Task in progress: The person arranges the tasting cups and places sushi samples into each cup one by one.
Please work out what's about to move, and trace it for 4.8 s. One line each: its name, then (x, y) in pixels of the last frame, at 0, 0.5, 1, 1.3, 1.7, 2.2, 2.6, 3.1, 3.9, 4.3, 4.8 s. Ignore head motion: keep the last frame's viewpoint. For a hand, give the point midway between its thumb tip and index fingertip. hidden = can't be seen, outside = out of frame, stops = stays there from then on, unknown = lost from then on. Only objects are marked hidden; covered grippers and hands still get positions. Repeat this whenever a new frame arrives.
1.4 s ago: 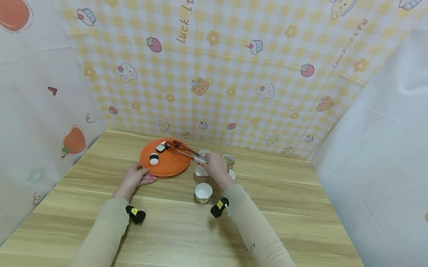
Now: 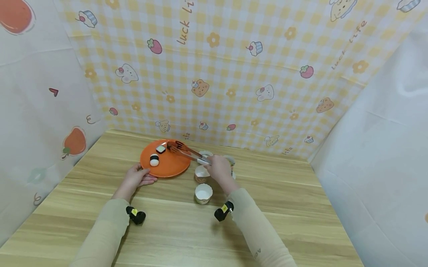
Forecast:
metal tongs with white grips: (191, 154) (193, 151) (196, 152) (197, 153) (199, 153) (204, 155) (206, 155) (210, 159) (215, 163) (219, 166) (225, 170)
red-topped seaweed sushi: (173, 145) (173, 142) (174, 143) (174, 143) (174, 143) (178, 143) (180, 142) (183, 145) (190, 148) (193, 150) (198, 153)
right hand: (202, 163) (204, 161) (206, 161) (208, 162) (209, 162) (215, 166) (219, 166) (223, 170) (230, 176) (233, 180) (239, 183)

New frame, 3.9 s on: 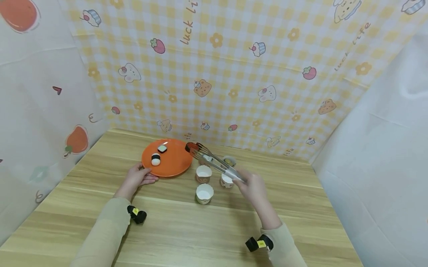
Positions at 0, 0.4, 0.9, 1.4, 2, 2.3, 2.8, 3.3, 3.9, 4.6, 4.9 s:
metal tongs with white grips: (217, 163) (220, 167) (226, 171) (229, 174) (231, 178) (232, 181) stops
red-topped seaweed sushi: (191, 148) (194, 150) (200, 153) (203, 157) (205, 161) (206, 164) (206, 165) (207, 166) (206, 168) (206, 174) (206, 174)
right hand: (232, 177) (234, 180) (240, 183) (243, 189) (246, 192) (247, 195) stops

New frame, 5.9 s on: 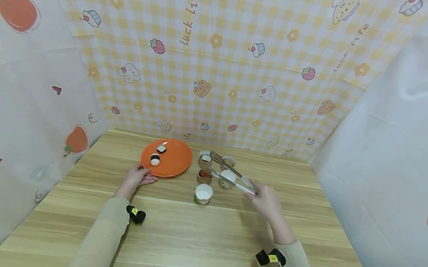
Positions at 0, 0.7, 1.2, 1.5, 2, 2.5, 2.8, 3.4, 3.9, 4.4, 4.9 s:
metal tongs with white grips: (231, 177) (226, 171) (224, 167) (221, 164) (217, 160) (213, 157) (212, 156) (205, 156) (198, 156) (194, 155) (191, 154)
right hand: (244, 188) (239, 182) (236, 177) (233, 174) (229, 170) (225, 167) (223, 166) (216, 166) (210, 165) (207, 165) (204, 163)

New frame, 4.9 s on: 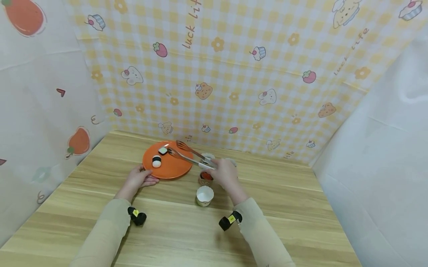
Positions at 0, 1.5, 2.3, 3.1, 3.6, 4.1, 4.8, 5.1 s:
metal tongs with white grips: (193, 156) (183, 157) (179, 156) (179, 157) (179, 157) (180, 157) (183, 158) (184, 158)
right hand: (205, 165) (193, 167) (189, 165) (187, 166) (188, 167) (189, 168) (191, 167) (193, 167)

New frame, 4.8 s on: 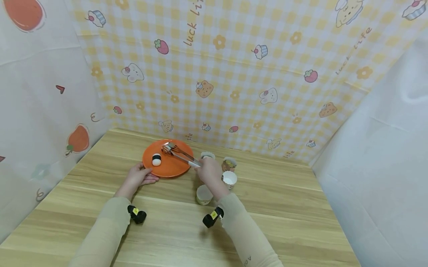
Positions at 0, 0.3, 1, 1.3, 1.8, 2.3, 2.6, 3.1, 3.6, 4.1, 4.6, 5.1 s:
metal tongs with white grips: (183, 156) (185, 157) (188, 158) (191, 161) (197, 163) (203, 167) (207, 169) (215, 172) (221, 176) (232, 179) (240, 184) (245, 188)
square white-topped sushi roll: (167, 148) (167, 149) (169, 150) (170, 151) (175, 152) (181, 154) (185, 155) (193, 158) (198, 161) (207, 161) (216, 165) (221, 168)
right hand: (192, 166) (193, 166) (197, 168) (200, 169) (207, 175) (214, 179) (218, 182) (226, 186) (233, 190) (244, 194) (253, 198) (258, 203)

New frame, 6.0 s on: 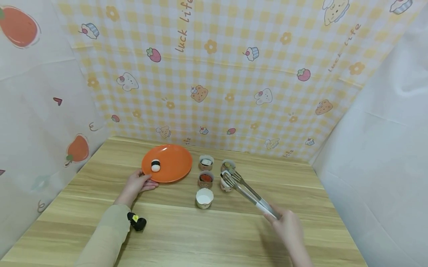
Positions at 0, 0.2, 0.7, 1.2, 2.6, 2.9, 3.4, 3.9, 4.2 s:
metal tongs with white grips: (251, 195) (252, 196) (253, 196) (254, 197) (250, 194) (247, 191) (241, 185) (232, 179) (226, 175)
right hand: (265, 211) (266, 212) (267, 213) (267, 214) (262, 208) (259, 205) (255, 198) (246, 192) (238, 187)

